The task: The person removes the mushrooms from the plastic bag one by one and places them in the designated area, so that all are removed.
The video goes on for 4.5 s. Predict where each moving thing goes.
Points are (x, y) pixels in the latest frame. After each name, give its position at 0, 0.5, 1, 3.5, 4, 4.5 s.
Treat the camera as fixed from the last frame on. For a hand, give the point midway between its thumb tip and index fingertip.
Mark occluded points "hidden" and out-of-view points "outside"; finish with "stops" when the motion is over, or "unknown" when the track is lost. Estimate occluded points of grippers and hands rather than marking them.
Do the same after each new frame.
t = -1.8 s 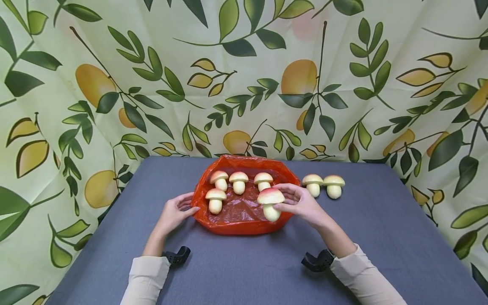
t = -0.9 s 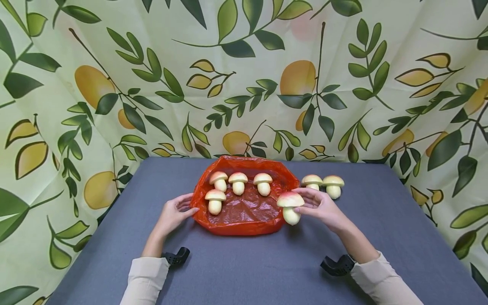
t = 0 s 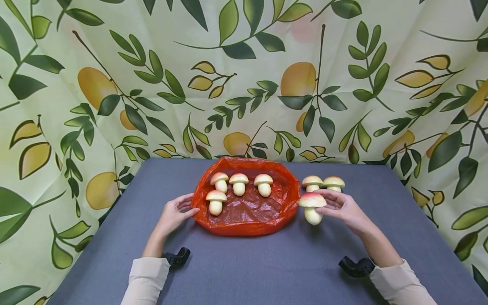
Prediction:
red-capped toy mushroom: (313, 207) (325, 201) (336, 196) hidden (355, 188) (355, 187)
right hand: (319, 203) (332, 197) (344, 192) unknown

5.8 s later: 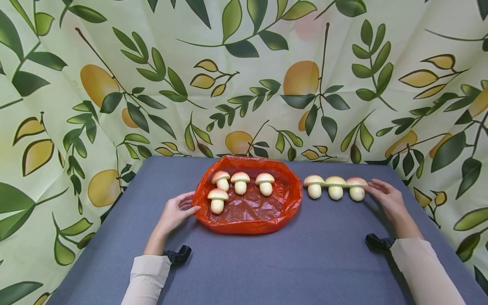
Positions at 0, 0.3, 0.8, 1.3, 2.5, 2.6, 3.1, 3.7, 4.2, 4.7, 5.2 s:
right hand: (371, 184) (378, 183) (375, 180) (356, 181) (305, 198) (302, 199) (288, 202) (273, 204) (256, 203) (243, 200) (234, 202)

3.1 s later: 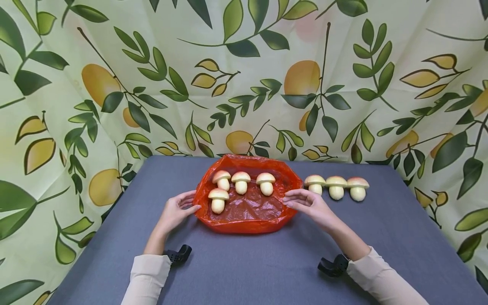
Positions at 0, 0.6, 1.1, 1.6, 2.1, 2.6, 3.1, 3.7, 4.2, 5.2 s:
right hand: (289, 202) (273, 203) (257, 202) (244, 200) (235, 201) (228, 199) (225, 198) stops

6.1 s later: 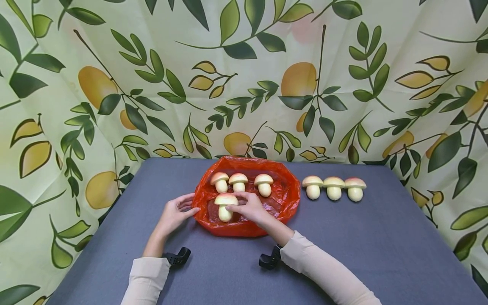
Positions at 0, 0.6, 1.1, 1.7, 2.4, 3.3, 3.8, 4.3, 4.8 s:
red-capped toy mushroom: (226, 206) (232, 206) (238, 206) (248, 206) (264, 206) (289, 209) (298, 214) (311, 216) (314, 213)
right hand: (230, 202) (237, 203) (243, 203) (253, 202) (270, 203) (294, 205) (304, 210) (317, 213) (321, 210)

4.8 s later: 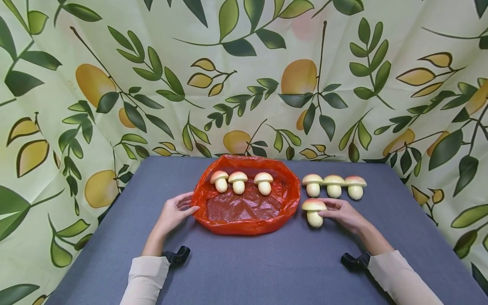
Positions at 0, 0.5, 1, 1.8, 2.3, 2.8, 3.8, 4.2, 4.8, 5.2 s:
right hand: (321, 209) (321, 204) (321, 202) (324, 203) (322, 203) (324, 204) (326, 199) (311, 202) (286, 201) (274, 194)

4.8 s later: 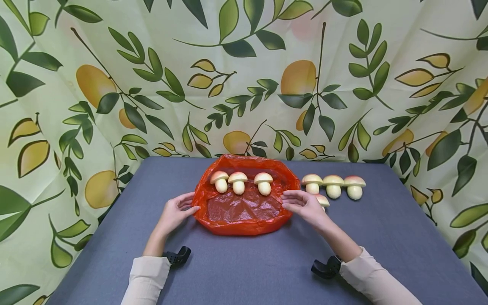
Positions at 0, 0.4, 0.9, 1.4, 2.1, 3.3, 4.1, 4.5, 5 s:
red-capped toy mushroom: (264, 183) (264, 183) (264, 183) (263, 182) (263, 183) (258, 184) (259, 186) (266, 187) (279, 190)
right hand: (286, 201) (274, 194) (269, 189) (271, 188) (267, 190) (261, 192) (264, 195) (272, 195) (286, 199)

